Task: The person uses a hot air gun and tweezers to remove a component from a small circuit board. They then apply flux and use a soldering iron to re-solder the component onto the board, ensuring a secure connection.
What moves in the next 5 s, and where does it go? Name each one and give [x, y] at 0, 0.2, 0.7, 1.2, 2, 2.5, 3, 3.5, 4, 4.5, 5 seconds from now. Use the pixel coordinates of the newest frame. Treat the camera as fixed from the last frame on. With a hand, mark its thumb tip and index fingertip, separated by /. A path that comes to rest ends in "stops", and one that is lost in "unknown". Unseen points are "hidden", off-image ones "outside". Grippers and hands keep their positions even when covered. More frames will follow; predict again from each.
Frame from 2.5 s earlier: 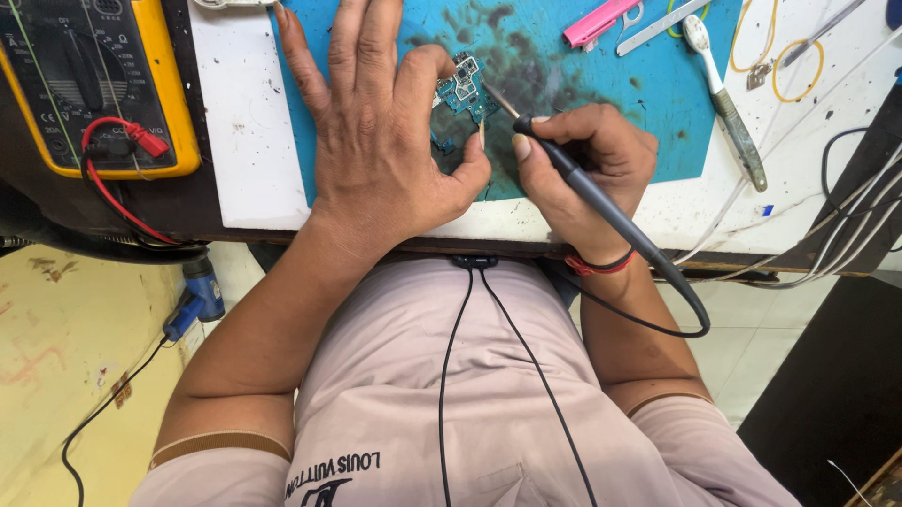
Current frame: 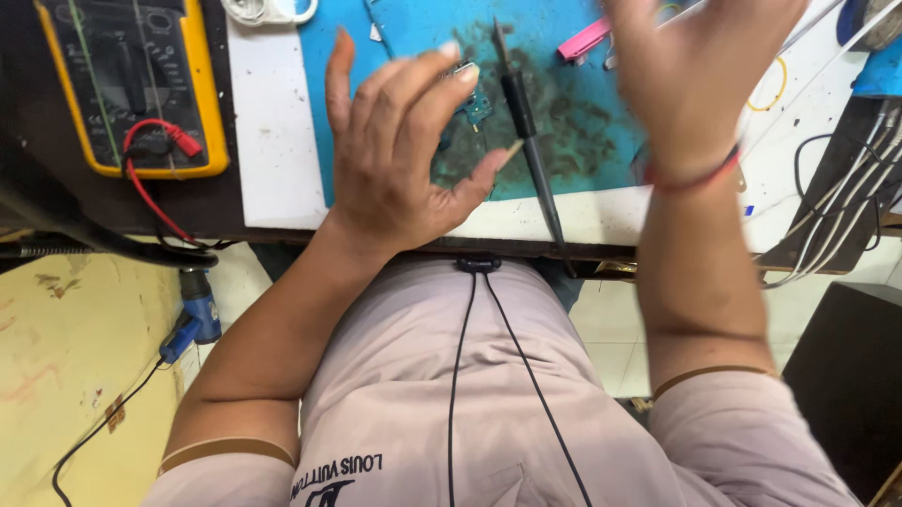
small green flux jar: hidden [495, 125] [497, 175] [494, 136] [476, 122] [486, 128] [491, 127] [493, 128] [487, 123] [489, 127] [499, 140]
green jar cap: hidden [524, 131] [518, 177] [596, 125] stops
metal tweezers: [655, 41] [655, 41] [655, 41] [655, 41] [770, 26] [651, 129] [633, 129] [636, 130] [617, 126] [632, 140] [657, 131]
left hand: [496, 145]/[464, 82] [504, 162]/[480, 121] [501, 185]/[511, 135] [503, 153]/[495, 97] [499, 145]/[480, 87] [508, 149]/[492, 92] [508, 149]/[495, 93] [511, 150]/[498, 95] [508, 146]/[495, 97] [508, 147]/[496, 95] [511, 170]/[507, 124]
right hand: [555, 47]/[620, 16] [482, 135]/[539, 112] [494, 196]/[517, 158] [672, 114]/[665, 77] [801, 37]/[795, 25] [565, 127]/[583, 109] [550, 125]/[566, 108] [559, 124]/[573, 116] [557, 123]/[567, 112] [560, 132]/[576, 123] [554, 129]/[582, 108]

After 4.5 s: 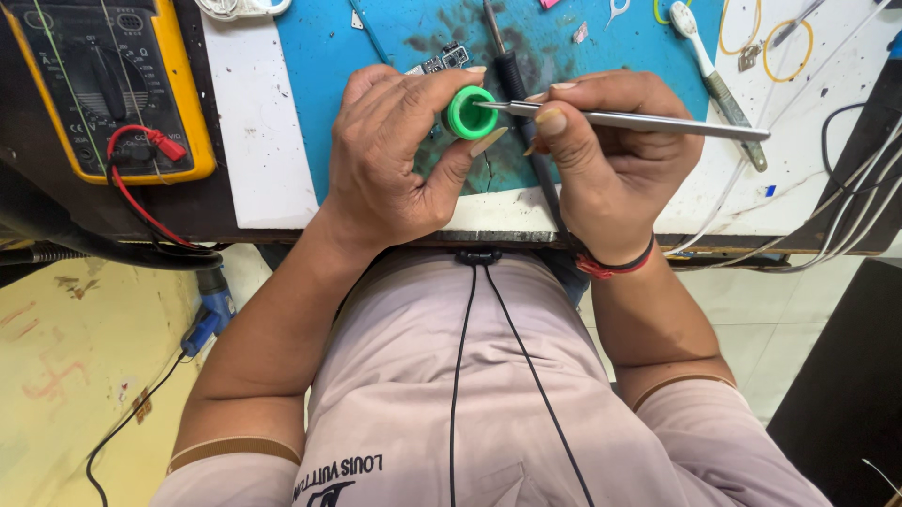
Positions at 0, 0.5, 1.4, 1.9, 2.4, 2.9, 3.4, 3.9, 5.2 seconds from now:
soldering iron: [523, 124] [523, 124] [523, 124] [523, 124] [523, 124] [523, 124] [521, 127] [646, 97] [550, 181]
small green flux jar: [471, 113] [482, 127] [468, 116] [422, 12] hidden hidden hidden hidden hidden
metal tweezers: [623, 120] [650, 109] [684, 119] [622, 127] [622, 130] [535, 185] [367, 70] [371, 56] [372, 71]
left hand: [493, 134]/[476, 78] [497, 158]/[490, 109] [495, 145]/[474, 94] [433, 42]/[403, 8] unknown
right hand: [547, 115]/[565, 103] [540, 112]/[569, 88] [626, 121]/[646, 87] [595, 122]/[613, 84] [586, 119]/[614, 98] [513, 158]/[535, 158] [507, 140]/[534, 97] [654, 98]/[657, 64] [504, 143]/[525, 135]

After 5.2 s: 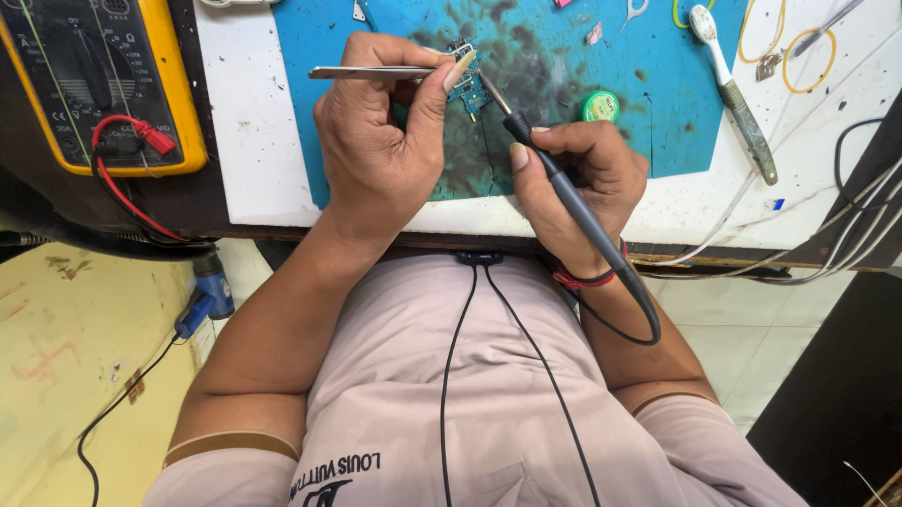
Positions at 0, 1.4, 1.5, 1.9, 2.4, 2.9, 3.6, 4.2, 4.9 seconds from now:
soldering iron: [569, 194] [571, 193] [570, 192] [571, 194] [575, 193] [578, 198] [577, 196] [579, 195] [623, 155]
metal tweezers: [390, 73] [389, 74] [390, 74] [389, 74] [389, 74] [390, 75] [395, 78] [393, 77] [264, 37]
left hand: [453, 64]/[436, 61] [450, 63]/[434, 65] [451, 64]/[433, 65] [453, 64]/[436, 66] [451, 64]/[437, 66] [452, 63]/[437, 65] [455, 68]/[440, 71] [455, 67]/[440, 69] [295, 101]/[272, 34]
right hand: [521, 148]/[543, 142] [524, 147]/[542, 139] [525, 147]/[542, 138] [523, 147]/[539, 137] [525, 148]/[544, 139] [528, 148]/[547, 143] [527, 150]/[546, 142] [530, 147]/[550, 138] [582, 113]/[629, 73]

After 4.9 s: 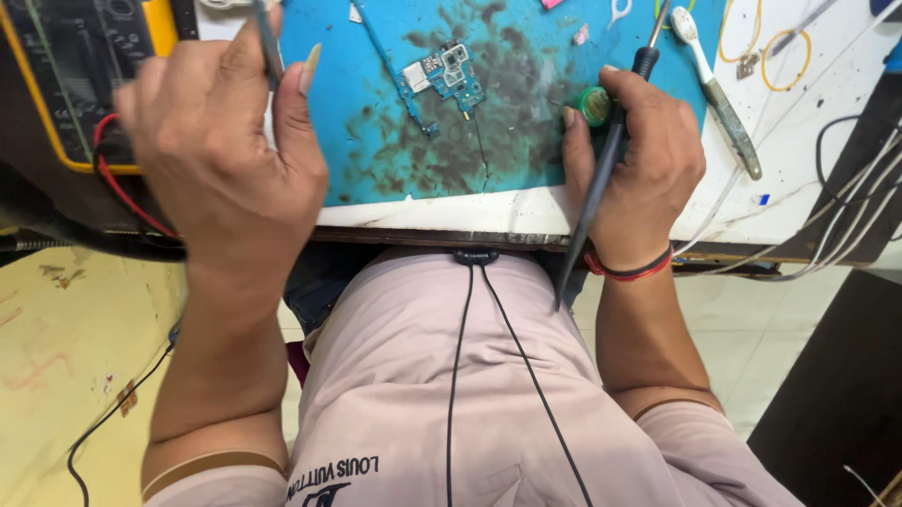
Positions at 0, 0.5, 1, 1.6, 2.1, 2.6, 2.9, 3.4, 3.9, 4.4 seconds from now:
soldering iron: [610, 148] [555, 116] [486, 76] [575, 158] [581, 165] [701, 121] [776, 93] [595, 187] [582, 182] [576, 178]
small blue circuit board: [445, 76] [445, 76] [445, 76] [445, 76] [445, 76] [457, 76] [468, 76] [463, 55] stops
small green flux jar: hidden hidden [414, 3] [500, 118] [506, 122] hidden hidden hidden outside outside
green jar cap: [593, 106] hidden hidden [521, 121] [529, 125] hidden hidden hidden hidden hidden
metal tweezers: [268, 39] [271, 72] [260, 67] stops
left hand: [297, 94]/[277, 29] [256, 112]/[250, 76] [411, 117]/[370, 44] [479, 132]/[496, 70] [485, 137]/[508, 79] [471, 126]/[435, 52] [462, 126]/[454, 51] [453, 127]/[438, 55] [447, 126]/[451, 79] [445, 127]/[451, 93]

